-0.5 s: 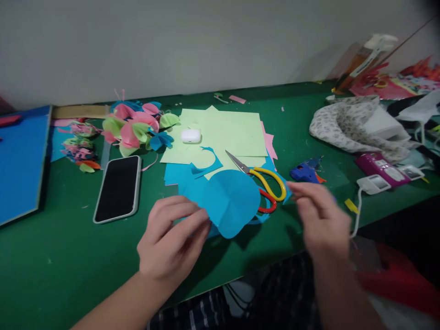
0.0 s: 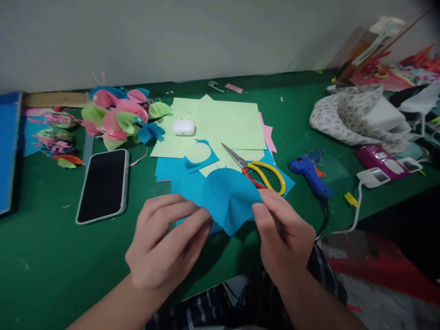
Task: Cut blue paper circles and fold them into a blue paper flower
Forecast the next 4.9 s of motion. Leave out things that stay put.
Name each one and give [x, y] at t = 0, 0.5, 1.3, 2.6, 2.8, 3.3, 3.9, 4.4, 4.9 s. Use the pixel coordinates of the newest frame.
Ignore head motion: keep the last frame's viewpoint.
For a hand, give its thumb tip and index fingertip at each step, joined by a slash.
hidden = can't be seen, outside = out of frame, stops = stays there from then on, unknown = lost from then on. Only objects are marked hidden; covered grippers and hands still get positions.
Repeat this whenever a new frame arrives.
blue paper circle: [230, 199] [224, 199] [218, 201] [217, 203] [217, 203] [216, 202] [228, 212] [225, 208] [223, 209]
left hand: [204, 215]/[212, 217] [206, 212]/[213, 213] [209, 210]/[214, 212] [210, 214]/[215, 218] [210, 214]/[217, 218] [202, 204]/[211, 206] [209, 209]/[222, 213] [214, 212]/[222, 214] [211, 217]/[218, 208]
right hand: [251, 207]/[241, 201] [241, 216]/[235, 200] [235, 224]/[226, 199] [234, 225]/[221, 206] [233, 225]/[220, 206] [260, 216]/[245, 196] [234, 213]/[240, 191] [235, 227]/[227, 210] [241, 225]/[226, 220]

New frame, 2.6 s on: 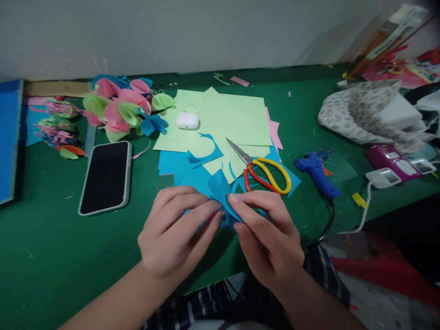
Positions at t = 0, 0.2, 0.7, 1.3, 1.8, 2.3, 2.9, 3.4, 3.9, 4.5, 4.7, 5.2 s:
blue paper circle: [223, 199] [223, 199] [222, 198] [234, 208] [231, 204] [230, 205] [228, 206] [228, 205] [227, 206] [230, 213] stops
left hand: [215, 210]/[221, 214] [215, 210]/[223, 214] [206, 200]/[217, 202] [214, 205]/[228, 210] [219, 208]/[229, 211] [216, 213]/[224, 204] [215, 212]/[223, 216] [216, 212]/[226, 211] [207, 210]/[214, 202] [213, 218]/[223, 225] [216, 221]/[229, 229] [215, 216]/[225, 223]
right hand: [240, 222]/[228, 202] [239, 223]/[227, 202] [270, 214]/[255, 192] [241, 210]/[248, 187] [242, 224]/[235, 206] [248, 223]/[233, 216] [248, 223]/[234, 217] [249, 223]/[233, 219] [254, 250]/[245, 218] [246, 237]/[237, 226] [248, 233]/[237, 225] [248, 230]/[236, 223]

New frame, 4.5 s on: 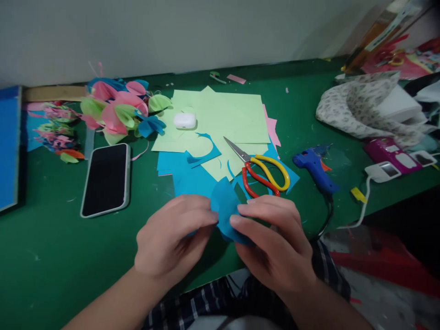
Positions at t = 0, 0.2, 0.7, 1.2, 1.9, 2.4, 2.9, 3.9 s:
blue paper circle: [226, 211] [227, 211] [228, 209] [229, 208] [233, 212] [242, 198] [250, 204] [232, 198]
left hand: [210, 217]/[219, 223] [213, 220]/[225, 227] [213, 215]/[222, 221] [217, 216]/[228, 214] [209, 217]/[224, 225] [218, 220]/[217, 203] [214, 218]/[236, 215] [218, 203]/[219, 198]
right hand: [243, 234]/[233, 224] [244, 230]/[233, 223] [245, 227]/[232, 220] [245, 224]/[232, 220] [238, 212]/[239, 196] [247, 196]/[253, 190] [251, 202]/[259, 198] [243, 201]/[240, 206]

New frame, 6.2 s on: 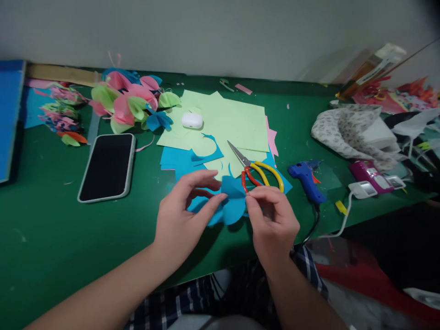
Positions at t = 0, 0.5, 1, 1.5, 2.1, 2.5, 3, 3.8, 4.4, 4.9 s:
blue paper circle: [230, 201] [221, 217] [215, 220] [209, 218] [217, 225] [218, 231] [218, 234] [219, 231] [219, 226] [225, 213]
left hand: [221, 195]/[219, 178] [209, 176]/[208, 170] [197, 239]/[207, 221] [191, 225]/[193, 216] [204, 228]/[207, 221] [206, 230]/[211, 225] [203, 234]/[215, 229] [208, 231]/[216, 225] [202, 230]/[213, 220] [197, 227]/[192, 215]
right hand: [248, 197]/[248, 199] [228, 213]/[225, 205] [223, 219]/[217, 211] [231, 223]/[222, 202] [232, 216]/[223, 214] [227, 223]/[218, 221] [228, 226]/[219, 225] [226, 224]/[218, 220] [229, 220]/[218, 216] [229, 210]/[227, 201]

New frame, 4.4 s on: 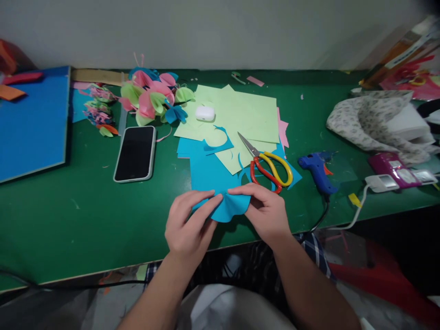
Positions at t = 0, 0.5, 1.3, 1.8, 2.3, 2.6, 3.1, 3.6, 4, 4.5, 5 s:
blue paper circle: [227, 204] [233, 194] [224, 190] [220, 190] [225, 192] [227, 195] [218, 203] [218, 204] [216, 205] stops
left hand: [212, 208]/[222, 198] [209, 205]/[204, 191] [210, 206]/[213, 203] [210, 201]/[213, 195] [213, 206]/[221, 204] [217, 211]/[224, 209] [204, 206]/[209, 191] [211, 207]/[215, 200] [207, 204]/[212, 198] [210, 199]/[212, 187] [209, 200]/[216, 179]
right hand: [237, 200]/[227, 195] [237, 191]/[235, 183] [234, 185]/[228, 193] [233, 195]/[230, 177] [235, 196]/[229, 193] [236, 194]/[228, 193] [232, 199]/[221, 200] [233, 197]/[221, 200] [230, 198]/[222, 200] [226, 201]/[221, 203] [223, 204]/[218, 204]

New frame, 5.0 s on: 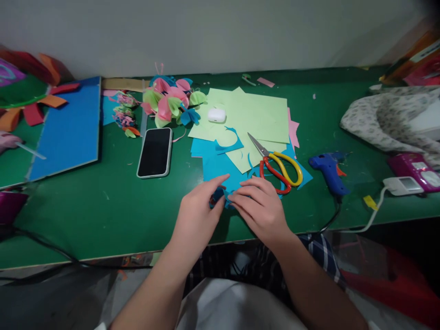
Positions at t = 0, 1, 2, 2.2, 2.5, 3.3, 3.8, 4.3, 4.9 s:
blue paper circle: [225, 198] [231, 189] [225, 202] [223, 201] [224, 203] [225, 215] [229, 199] [228, 192] [227, 195]
left hand: [220, 196]/[227, 176] [232, 210]/[224, 175] [212, 201]/[224, 202] [211, 202]/[218, 202] [213, 203]/[221, 198] [212, 214]/[225, 206] [218, 225]/[219, 194] [207, 210]/[210, 190] [219, 199]/[219, 197]
right hand: [234, 200]/[229, 199] [241, 194]/[235, 194] [231, 204]/[225, 203] [232, 203]/[226, 202] [235, 204]/[228, 206] [249, 221]/[235, 220] [244, 197]/[236, 201] [238, 192]/[238, 196] [232, 198]/[232, 192]

